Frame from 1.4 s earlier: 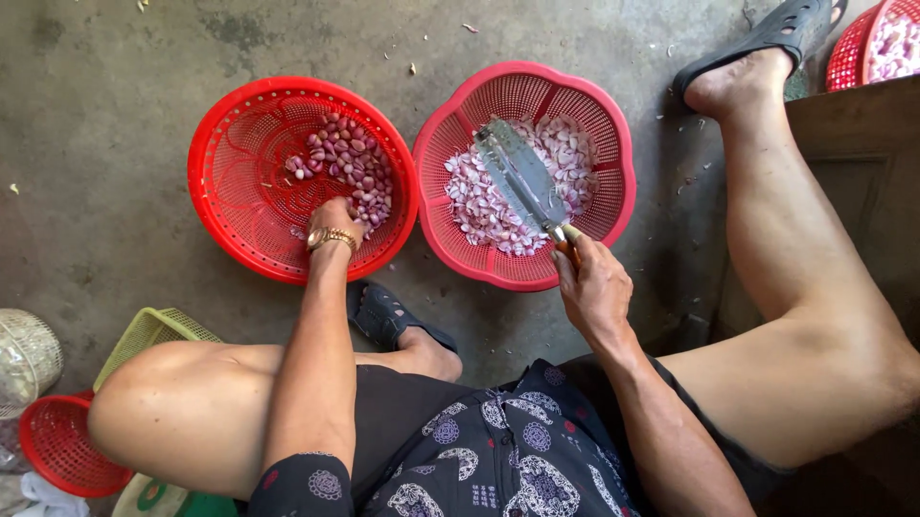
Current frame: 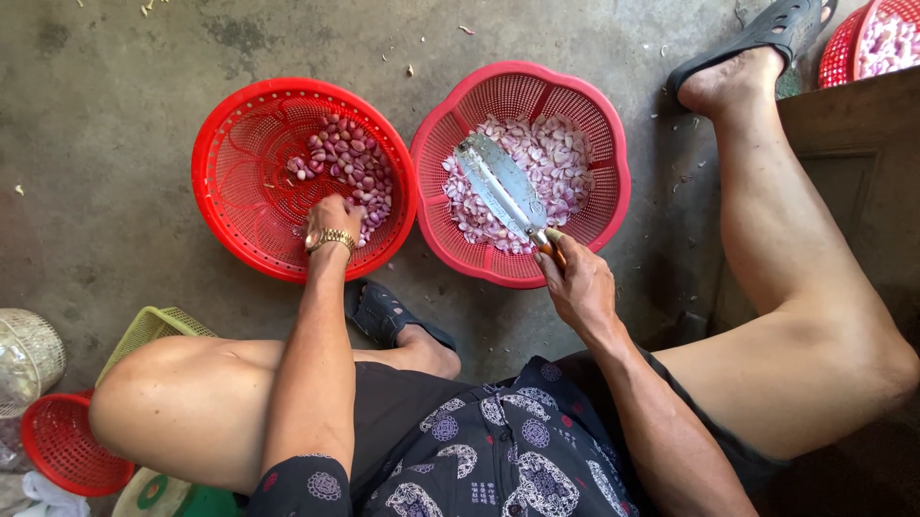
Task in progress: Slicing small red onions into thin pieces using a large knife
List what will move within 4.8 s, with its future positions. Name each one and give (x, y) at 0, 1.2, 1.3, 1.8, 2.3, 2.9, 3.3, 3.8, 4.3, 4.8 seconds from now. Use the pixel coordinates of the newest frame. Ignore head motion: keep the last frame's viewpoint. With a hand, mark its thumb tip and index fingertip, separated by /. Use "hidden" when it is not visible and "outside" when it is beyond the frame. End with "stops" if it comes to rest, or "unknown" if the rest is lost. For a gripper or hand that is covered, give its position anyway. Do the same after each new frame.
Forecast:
large slicing knife: (502, 190) (493, 220) (508, 201) (497, 209) (497, 209) (523, 181) (508, 189) (500, 195) (492, 218) (498, 210)
small red onions: hidden (462, 227) (486, 223) (471, 222) (473, 221) hidden hidden hidden hidden hidden
small red onions: hidden hidden hidden hidden hidden hidden hidden (418, 202) (461, 225) (469, 222)
left hand: (358, 213)/(353, 211) (458, 185)/(464, 197) (484, 196)/(493, 207) (480, 187)/(482, 197) (481, 187)/(490, 194) (415, 172)/(409, 166) (377, 219)/(370, 212) (415, 169)/(416, 176) (454, 185)/(461, 200) (482, 191)/(481, 192)
right hand: (536, 255)/(546, 237) (529, 284)/(538, 266) (537, 265)/(546, 249) (531, 273)/(539, 256) (532, 273)/(543, 264) (547, 252)/(557, 247) (538, 254)/(547, 247) (533, 258)/(541, 251) (528, 280)/(537, 264) (532, 273)/(543, 258)

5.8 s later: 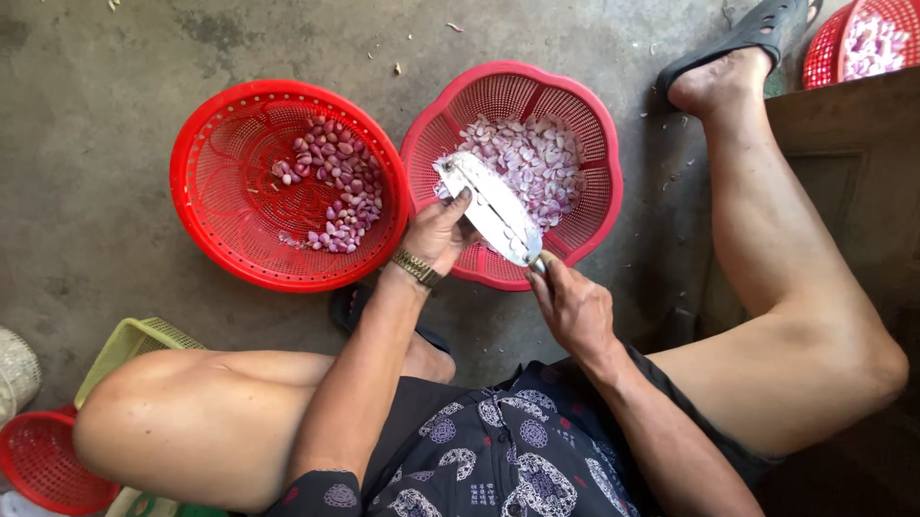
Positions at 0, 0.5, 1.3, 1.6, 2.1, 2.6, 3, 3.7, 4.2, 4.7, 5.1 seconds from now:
large slicing knife: (493, 211) (492, 209) (506, 182) (498, 187) (485, 197) (494, 190) (497, 189) (487, 208) (508, 189) (493, 198) (486, 204)
small red onions: hidden hidden hidden hidden (427, 197) (474, 219) (475, 219) (461, 223) hidden hidden hidden
left hand: (467, 189)/(476, 195) (471, 194)/(480, 194) (328, 198)/(326, 196) (340, 222)/(333, 214) (420, 170)/(424, 177) (467, 183)/(483, 208) (472, 191)/(486, 197) (465, 189)/(473, 191) (358, 183)/(354, 179) (361, 218)/(352, 209) (362, 211)/(356, 210)
right hand: (531, 276)/(540, 257) (527, 275)/(538, 258) (534, 250)/(545, 243) (528, 252)/(541, 247) (523, 261)/(535, 243) (526, 255)/(536, 237) (529, 256)/(539, 239) (525, 275)/(534, 258) (537, 258)/(544, 246) (528, 263)/(535, 248) (523, 265)/(531, 251)

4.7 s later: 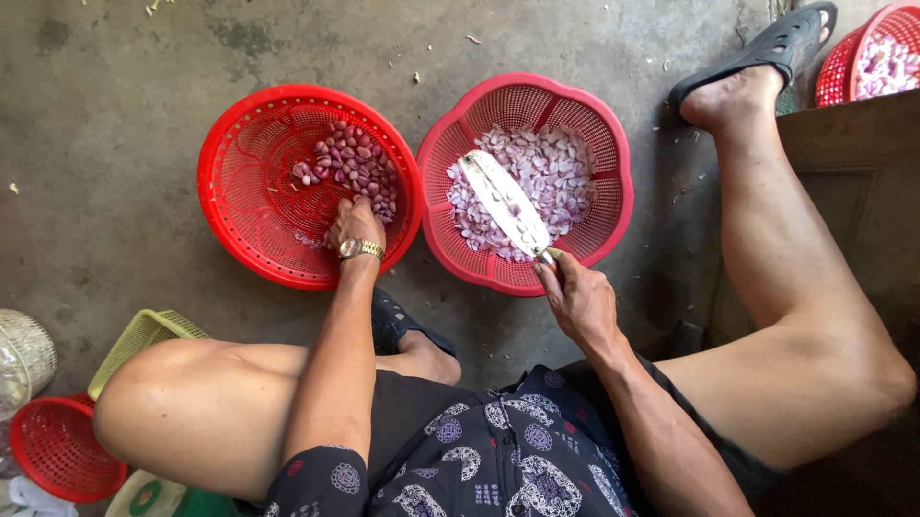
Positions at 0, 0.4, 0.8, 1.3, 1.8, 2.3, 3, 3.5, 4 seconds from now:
large slicing knife: (507, 204) (501, 209) (499, 211) (506, 202) (516, 192) (498, 213) (500, 211) (519, 188) (522, 189)
small red onions: hidden hidden hidden (427, 199) (495, 224) (473, 226) (476, 227) (503, 229) hidden
left hand: (376, 219)/(368, 210) (378, 213)/(372, 211) (383, 218)/(375, 210) (425, 180)/(425, 173) (492, 196)/(502, 212) (478, 187)/(487, 193) (489, 200)/(495, 193) (511, 195)/(510, 212) (363, 200)/(367, 204)

